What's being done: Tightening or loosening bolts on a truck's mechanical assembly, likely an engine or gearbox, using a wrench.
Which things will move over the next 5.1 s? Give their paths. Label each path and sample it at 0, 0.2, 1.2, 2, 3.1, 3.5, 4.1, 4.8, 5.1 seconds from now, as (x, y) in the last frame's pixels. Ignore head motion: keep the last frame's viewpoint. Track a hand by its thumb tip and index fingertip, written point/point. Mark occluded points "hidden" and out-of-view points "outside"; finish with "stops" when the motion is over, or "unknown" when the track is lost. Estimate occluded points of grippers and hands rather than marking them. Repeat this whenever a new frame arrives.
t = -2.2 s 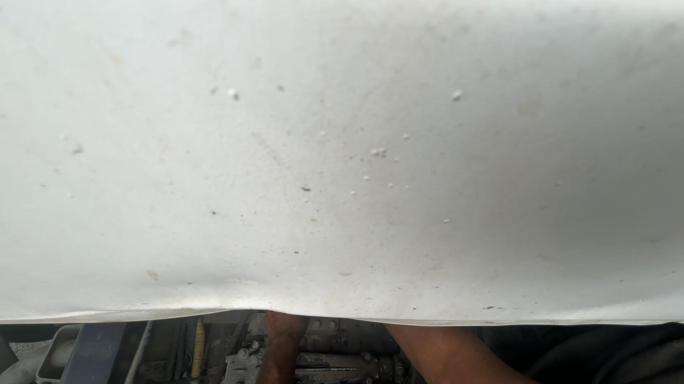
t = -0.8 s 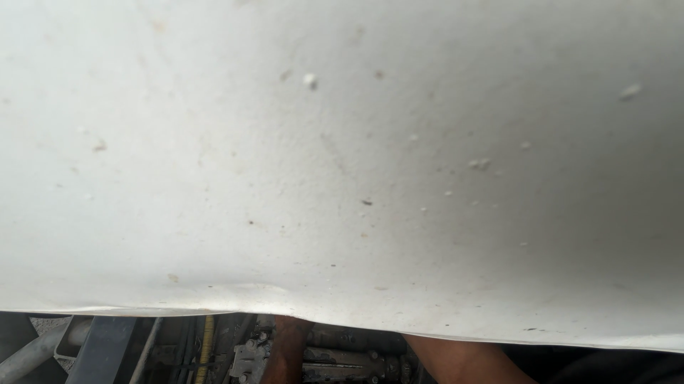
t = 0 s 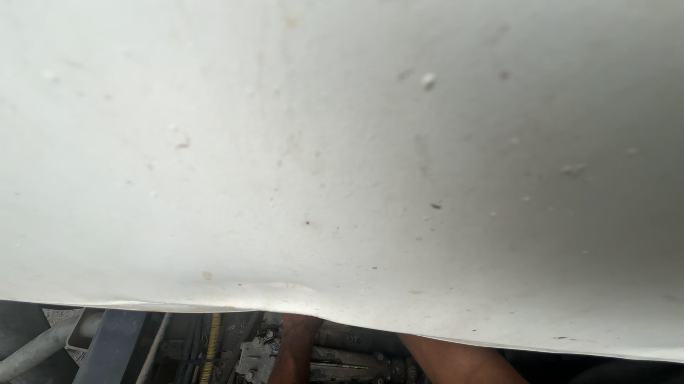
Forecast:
silver metal wrench: hidden hidden hidden hidden hidden hidden hidden (359, 280) (375, 267)
left hand: (328, 282)/(318, 274) (329, 285)/(318, 277) (331, 297)/(322, 295) (327, 296)/(320, 293) (331, 291)/(322, 286) (329, 292)/(322, 289) (327, 300)/(319, 295) (324, 318)/(316, 272) (331, 321)/(314, 278)
right hand: (437, 291)/(413, 294) (441, 290)/(416, 292) (436, 286)/(408, 288) (427, 283)/(397, 284) (427, 289)/(395, 287) (425, 289)/(393, 286) (391, 249)/(363, 243) (379, 288)/(382, 293) (393, 267)/(399, 251)

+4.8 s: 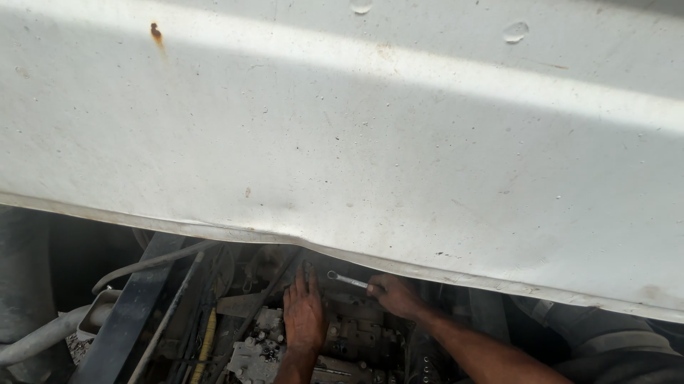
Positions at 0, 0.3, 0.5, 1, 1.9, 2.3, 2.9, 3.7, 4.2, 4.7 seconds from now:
silver metal wrench: (351, 282) (365, 275) hidden hidden hidden hidden hidden hidden hidden hidden
right hand: (368, 291)/(370, 296) (382, 277)/(389, 263) (378, 275)/(385, 253) (370, 280)/(377, 257) unknown

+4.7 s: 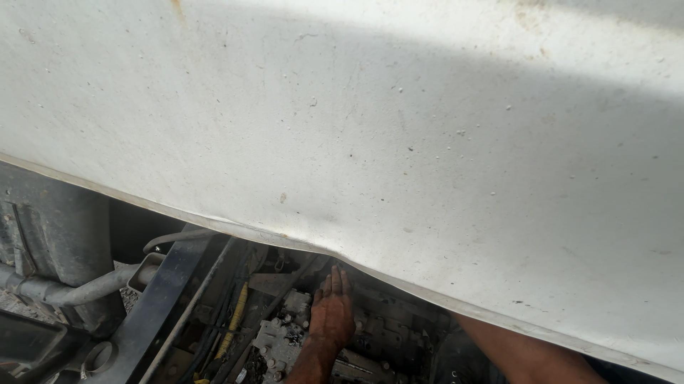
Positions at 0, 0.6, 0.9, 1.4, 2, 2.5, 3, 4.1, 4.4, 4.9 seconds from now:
left hand: (345, 316)/(339, 270) (337, 308)/(339, 267) (332, 309)/(336, 272) (337, 288)/(337, 288) (332, 287)/(333, 287) (338, 279)/(334, 284) (333, 281)/(333, 280) stops
right hand: (439, 266)/(418, 249) (434, 277)/(413, 266) (465, 272)/(433, 255) (455, 263)/(420, 245) (447, 263)/(410, 245) (405, 254)/(409, 231) (395, 247)/(397, 234) (434, 248)/(400, 231) (438, 254)/(403, 236) (443, 269)/(410, 250)

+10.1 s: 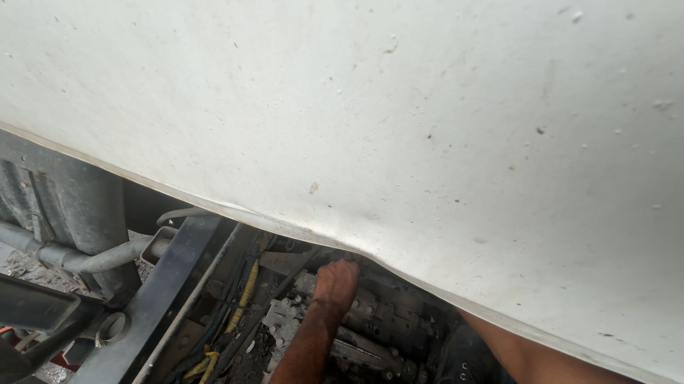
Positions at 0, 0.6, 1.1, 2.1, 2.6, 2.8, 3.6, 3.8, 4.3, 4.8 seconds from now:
left hand: (344, 280)/(344, 280) (339, 280)/(340, 280) (340, 277)/(342, 269) (344, 272)/(347, 274) (339, 280)/(350, 271) (338, 279)/(330, 270) stops
right hand: (432, 244)/(394, 228) (429, 225)/(387, 210) (389, 206)/(367, 200) (373, 238)/(382, 226) (377, 255)/(388, 256) (377, 257)/(387, 257) (367, 237)/(383, 225) (366, 253)/(378, 256) (366, 238)/(382, 237) (367, 249)/(378, 248)

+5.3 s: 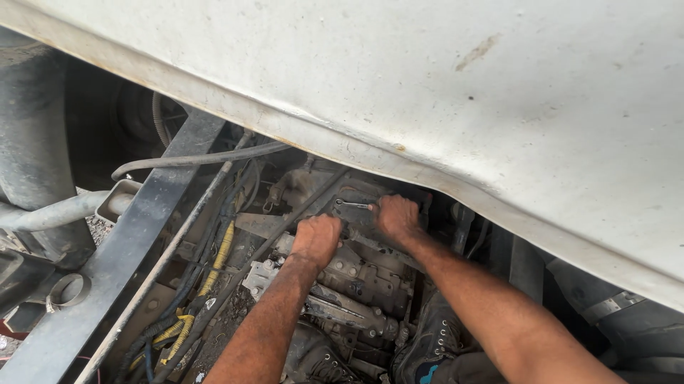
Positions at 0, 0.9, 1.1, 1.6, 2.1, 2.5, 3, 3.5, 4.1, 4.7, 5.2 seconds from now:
silver metal wrench: (356, 205) (358, 204) (357, 196) (356, 211) (355, 195) (357, 212) (355, 198) (366, 220) (365, 202) (367, 213) (364, 215)
right hand: (368, 206)/(383, 211) (369, 206)/(387, 210) (366, 190)/(376, 180) (370, 219)/(379, 225) (366, 171)/(371, 159) (373, 218)/(382, 222) (366, 178)/(374, 166) (380, 223)/(392, 228) (376, 189)/(382, 170) (380, 208)/(387, 190) (377, 222)/(385, 225)

